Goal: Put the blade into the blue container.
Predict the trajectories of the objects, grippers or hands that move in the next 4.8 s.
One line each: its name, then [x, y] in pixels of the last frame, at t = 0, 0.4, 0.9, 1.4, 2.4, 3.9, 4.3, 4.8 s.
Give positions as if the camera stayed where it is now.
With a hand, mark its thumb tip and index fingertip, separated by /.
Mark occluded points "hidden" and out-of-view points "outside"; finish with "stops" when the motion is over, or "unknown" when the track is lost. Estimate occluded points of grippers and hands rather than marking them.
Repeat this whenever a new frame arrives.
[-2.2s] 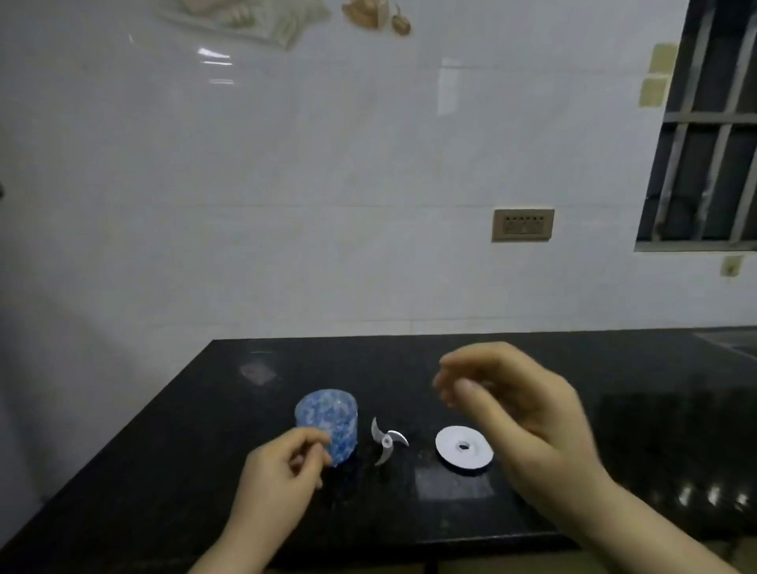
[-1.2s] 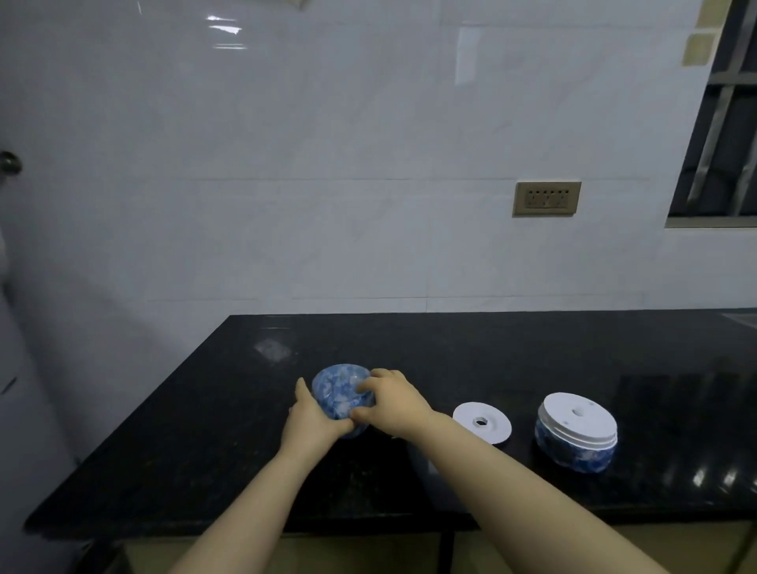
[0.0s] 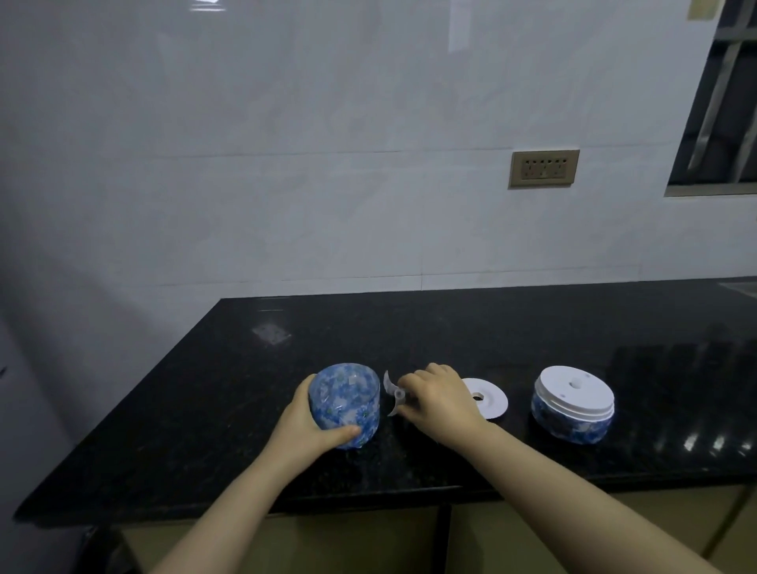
blue patterned container: [345, 404] [346, 404] [366, 401] stops
chopper blade with white shaft: [397, 394] [403, 390] [390, 353] [375, 385] [365, 398] stops
left hand: [360, 425]/[331, 371] [363, 424]/[323, 370] [382, 423]/[355, 364] [382, 429]/[358, 363] [381, 436]/[359, 369] [387, 435]/[366, 365] stops
right hand: [401, 394]/[407, 389] [410, 385]/[416, 390] [403, 344]/[403, 349] [381, 366]/[382, 371] [367, 393]/[358, 389] [365, 387]/[391, 396] [367, 391]/[367, 395] [366, 389]/[371, 392]

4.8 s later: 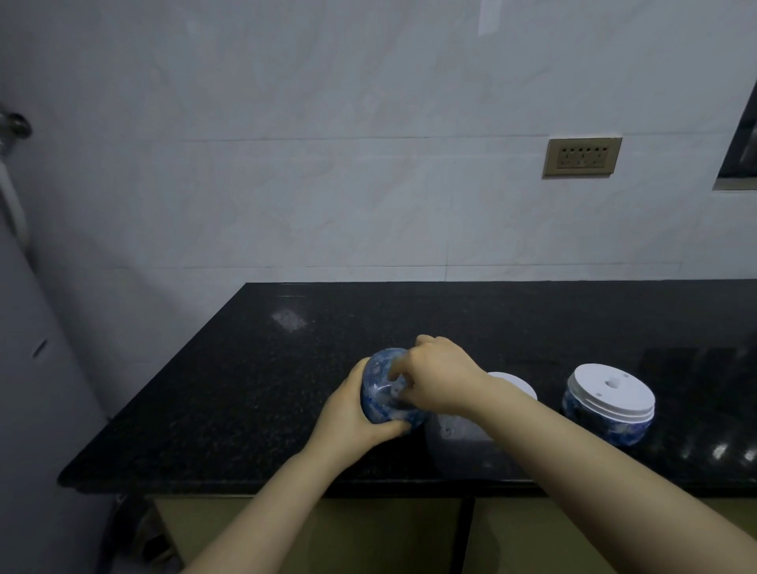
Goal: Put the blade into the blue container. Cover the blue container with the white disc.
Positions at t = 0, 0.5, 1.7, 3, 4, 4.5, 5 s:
left hand: [413, 424]/[397, 355] [414, 424]/[397, 354] [415, 424]/[396, 356] [414, 424]/[396, 357] [407, 421]/[385, 362] [405, 415]/[353, 348] [432, 375]/[443, 363]
right hand: [393, 378]/[397, 381] [384, 374]/[405, 381] [389, 380]/[409, 390] [388, 381]/[406, 390] [411, 353]/[410, 336] [410, 365]/[412, 342] [460, 372]/[461, 354]

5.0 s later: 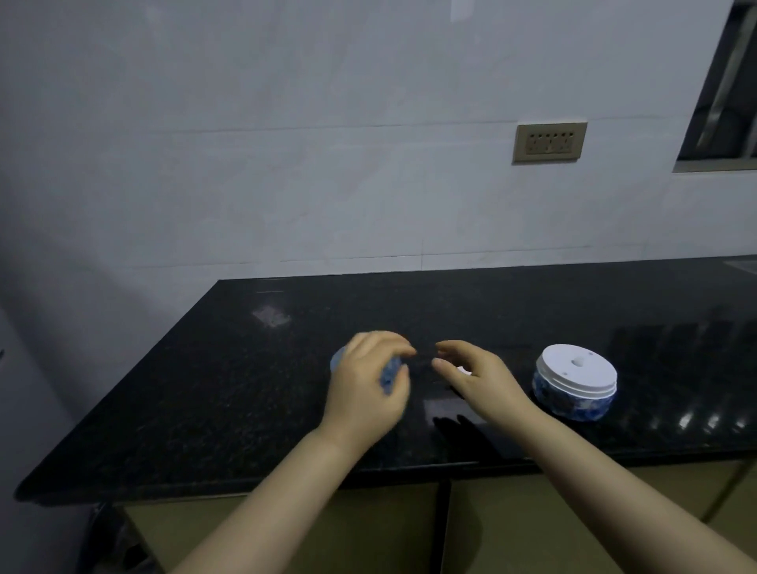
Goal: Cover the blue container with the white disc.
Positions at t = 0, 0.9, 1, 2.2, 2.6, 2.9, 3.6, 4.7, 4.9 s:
white disc with center hole: [465, 370] [478, 370] [478, 367] [366, 339] [367, 344] [371, 364] [373, 366] stops
left hand: [402, 363]/[412, 351] [457, 371]/[445, 357] [453, 367]/[450, 357] [369, 339]/[365, 321] [366, 340]/[367, 335] [363, 361]/[369, 358] [362, 367]/[370, 364] [367, 366]/[376, 366] [362, 370]/[375, 365]
right hand: [432, 359]/[433, 341] [480, 381]/[476, 382] [477, 381]/[473, 377] [395, 333]/[388, 334] [403, 334]/[393, 323] [369, 392]/[387, 317] [358, 386]/[379, 333] [358, 387]/[379, 348] [357, 386]/[381, 337]

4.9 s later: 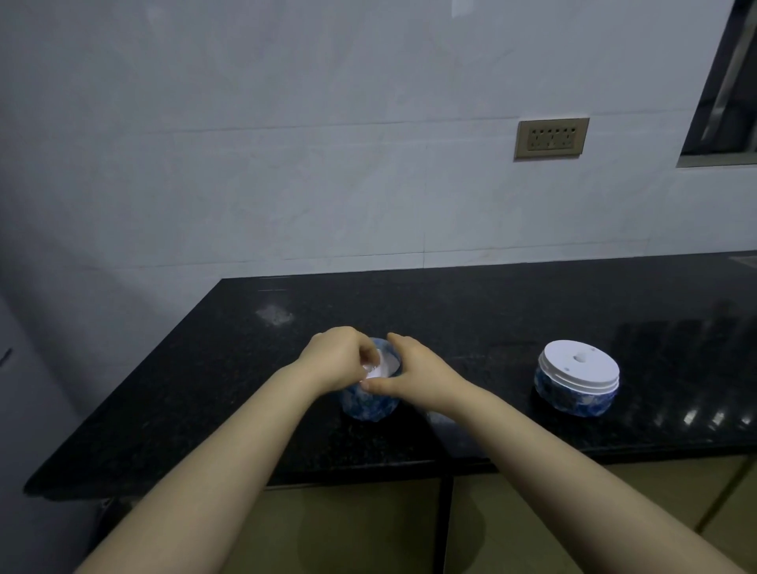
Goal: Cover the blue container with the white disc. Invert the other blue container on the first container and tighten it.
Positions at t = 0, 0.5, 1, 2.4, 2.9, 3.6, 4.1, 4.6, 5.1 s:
blue patterned container: [370, 387] [370, 387] [370, 387] [370, 387] [370, 387] [370, 387] [408, 385] stops
blue patterned chopper top with white threaded base: [577, 378] [577, 378] [577, 378] [513, 333] [448, 308] [407, 317] [405, 331] [408, 337] [407, 343]
left hand: [365, 367]/[378, 361] [384, 333]/[396, 308] [478, 368]/[481, 350] [513, 295]/[507, 319] [431, 288]/[432, 284] [394, 378]/[337, 317] [432, 388]/[388, 333] [430, 390]/[388, 338] [428, 384]/[393, 342]
right hand: [359, 382]/[384, 334] [393, 363]/[415, 312] [502, 354]/[507, 320] [504, 363]/[516, 281] [468, 299]/[461, 299] [397, 310]/[391, 314] [386, 340]/[410, 290] [392, 357]/[411, 293] [384, 364]/[401, 298]

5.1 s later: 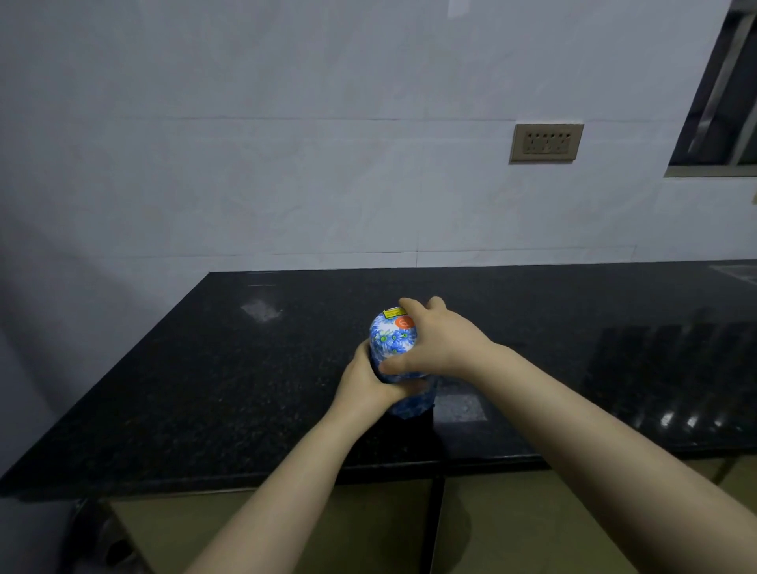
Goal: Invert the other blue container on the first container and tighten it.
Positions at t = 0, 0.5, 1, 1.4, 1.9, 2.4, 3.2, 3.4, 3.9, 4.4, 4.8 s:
right hand: [379, 364]/[398, 297] [385, 363]/[399, 296] [388, 352]/[394, 300] [393, 353]/[389, 305] [403, 356]/[395, 305] [399, 360]/[399, 299] [394, 354]/[394, 300] [401, 352]/[383, 307] [401, 346]/[392, 301] [406, 351]/[402, 310] [390, 345]/[390, 299]

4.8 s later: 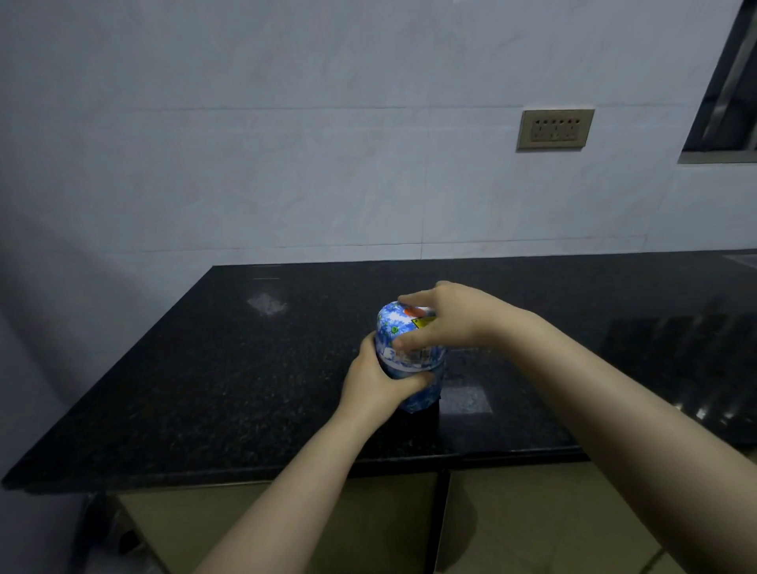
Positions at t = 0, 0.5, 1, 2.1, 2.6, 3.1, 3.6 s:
blue patterned container: [414, 386] [413, 386] [413, 386] [414, 386] [415, 385] [400, 360] [391, 358]
blue patterned chopper top with white threaded base: [412, 334] [411, 333] [411, 333] [411, 336] [411, 338] [398, 316] [390, 315]
left hand: [429, 376]/[389, 331] [429, 375]/[389, 330] [431, 375]/[391, 330] [433, 372]/[381, 320] [431, 376]/[391, 330] [391, 367]/[364, 339] [377, 362]/[358, 331]
right hand: [394, 339]/[394, 291] [397, 335]/[400, 301] [400, 342]/[407, 305] [370, 327]/[407, 313] [398, 347]/[398, 300] [389, 329]/[420, 301] [417, 330]/[429, 284]

